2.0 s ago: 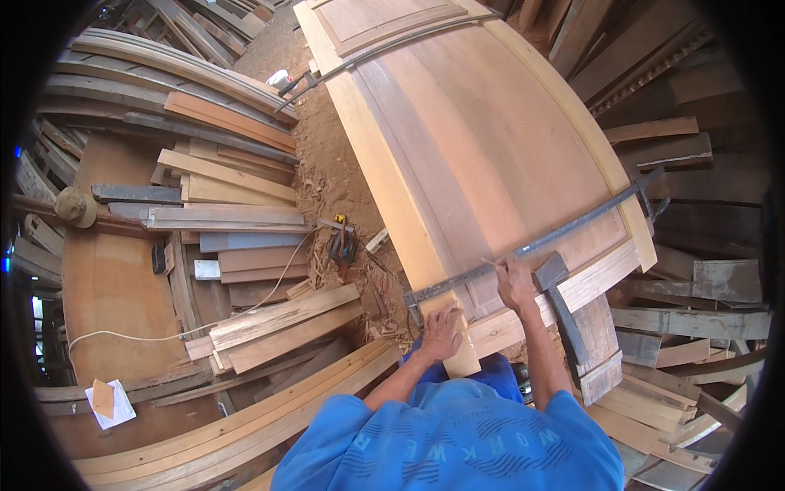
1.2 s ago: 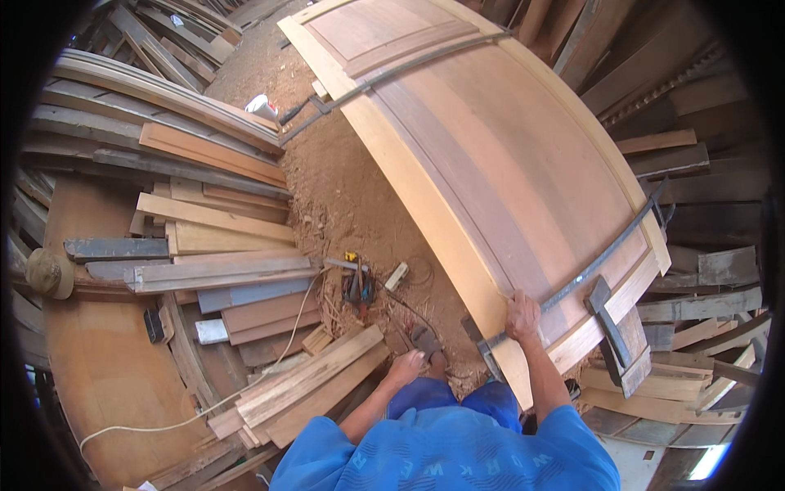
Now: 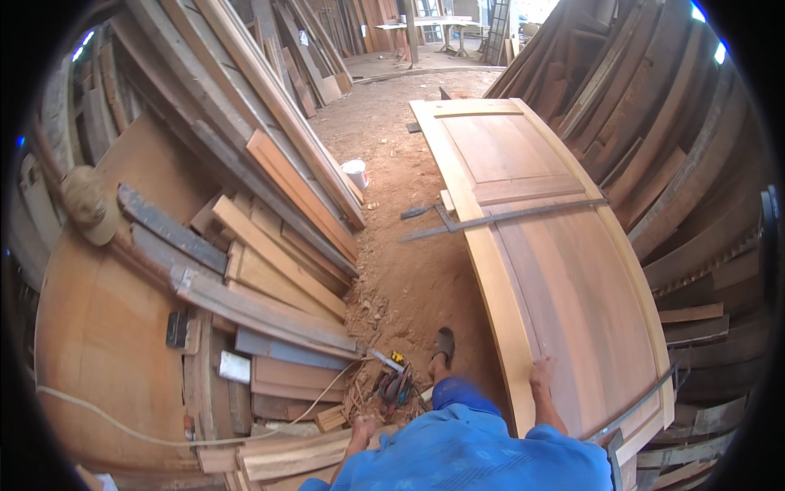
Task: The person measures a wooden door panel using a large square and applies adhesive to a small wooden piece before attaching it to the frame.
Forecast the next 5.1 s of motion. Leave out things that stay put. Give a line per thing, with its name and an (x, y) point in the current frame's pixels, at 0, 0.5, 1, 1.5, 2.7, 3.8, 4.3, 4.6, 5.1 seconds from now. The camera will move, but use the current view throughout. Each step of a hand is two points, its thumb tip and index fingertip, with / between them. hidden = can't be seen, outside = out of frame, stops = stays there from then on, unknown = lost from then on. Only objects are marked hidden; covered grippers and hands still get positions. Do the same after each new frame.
small wooden dowel peg: (536, 357) (494, 251) (478, 227) hidden (410, 137) (389, 152) (384, 149) stops
flat glue spreader stick: hidden hidden hidden (354, 166) (354, 166) (355, 171) (356, 157) (371, 138) (374, 129)
left hand: (372, 415)/(373, 421) (352, 320)/(352, 324) (352, 325)/(349, 332) (345, 223)/(346, 228) (357, 186)/(355, 190) (356, 178)/(351, 178) (356, 166)/(356, 167) (372, 151)/(373, 154) (376, 148)/(378, 151)
right hand: (538, 363)/(541, 359) (493, 253)/(495, 256) (480, 229)/(482, 230) (460, 234)/(464, 234) (413, 138)/(414, 139) (390, 151)/(390, 153) (386, 148)/(386, 149) stops

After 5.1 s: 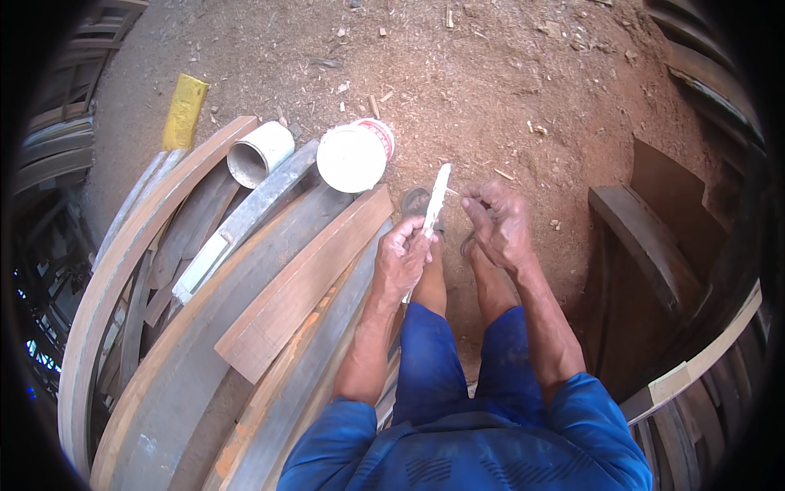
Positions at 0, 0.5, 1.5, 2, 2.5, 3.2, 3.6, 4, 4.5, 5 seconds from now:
small wooden dowel peg: (455, 193) (449, 213) (459, 176) (457, 200) (456, 207) (491, 227) (485, 242) (661, 414) (535, 478) (487, 487)
flat glue spreader stick: (429, 223) (425, 214) (421, 205) (431, 214) (437, 210) (345, 167) (346, 179) stops
left hand: (431, 232)/(434, 223) (424, 224)/(426, 215) (417, 215)/(419, 205) (429, 227)/(428, 216) (435, 225)/(434, 214) (347, 172)/(333, 164) (396, 279)/(383, 270) (494, 275)/(492, 247) (654, 364)/(680, 361) (531, 456)/(547, 458)
right hand: (471, 203)/(468, 194) (462, 220)/(459, 219) (472, 188)/(472, 181) (470, 207)/(467, 201) (470, 210)/(469, 207) (499, 234)/(497, 238) (496, 268)/(489, 258) (650, 423)/(649, 416) (526, 482)/(528, 477) (476, 490)/(477, 487)

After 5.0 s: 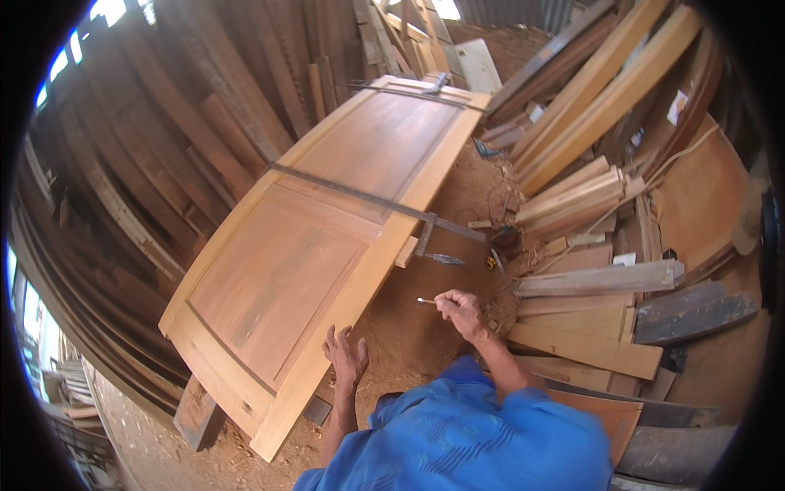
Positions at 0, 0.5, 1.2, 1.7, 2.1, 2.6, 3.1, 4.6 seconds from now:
small wooden dowel peg: (427, 301) (548, 237) (506, 169) (467, 165) (448, 173) (441, 170) (439, 158) (472, 99)
left hand: (362, 343)/(347, 328) (359, 279)/(350, 285) (355, 285)/(353, 294) (359, 283)/(359, 290) (361, 285)/(359, 291) (367, 281)/(358, 291) (372, 276)/(361, 286) (415, 142)/(403, 138)
right hand: (441, 303)/(439, 304) (558, 240)/(556, 243) (512, 169)/(511, 172) (472, 162)/(473, 165) (453, 168)/(455, 171) (445, 164)/(448, 166) (442, 152)/(443, 154) (477, 98)/(475, 96)

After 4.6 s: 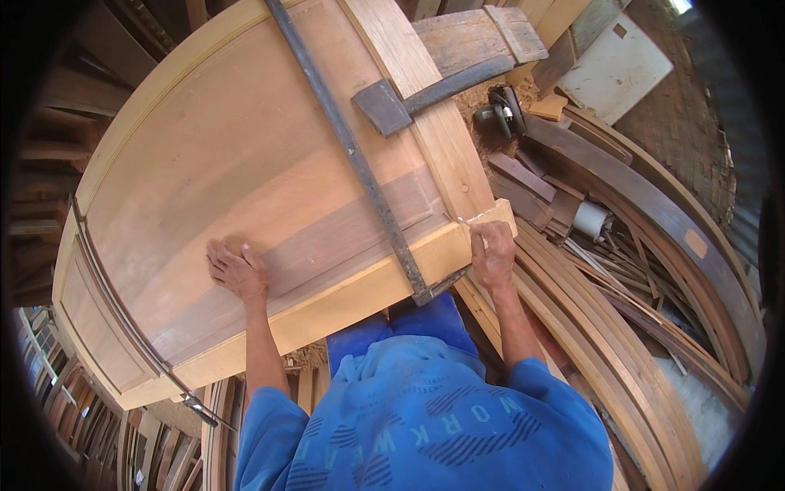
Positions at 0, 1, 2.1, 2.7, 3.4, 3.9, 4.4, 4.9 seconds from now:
left hand: (244, 247)/(219, 240) (243, 250)/(219, 241) (433, 246)/(441, 217) stops

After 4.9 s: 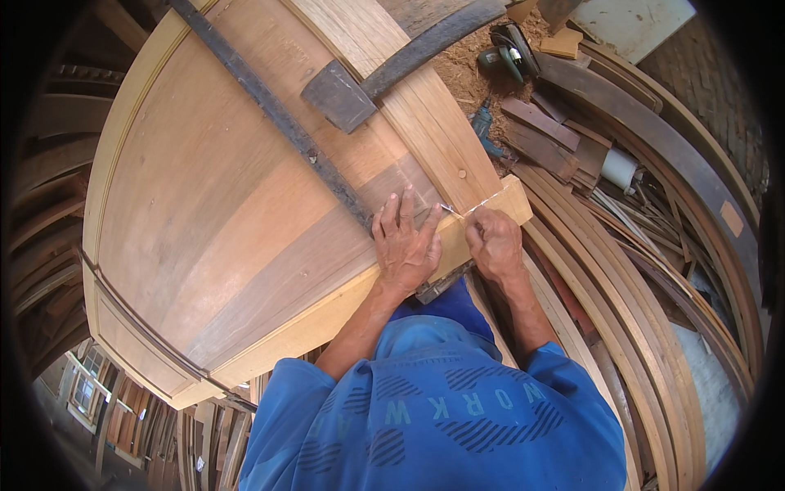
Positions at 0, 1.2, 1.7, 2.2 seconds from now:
right hand: (472, 225)/(476, 225) (462, 220)/(460, 220) (472, 228)/(474, 225) (471, 229)/(473, 227)

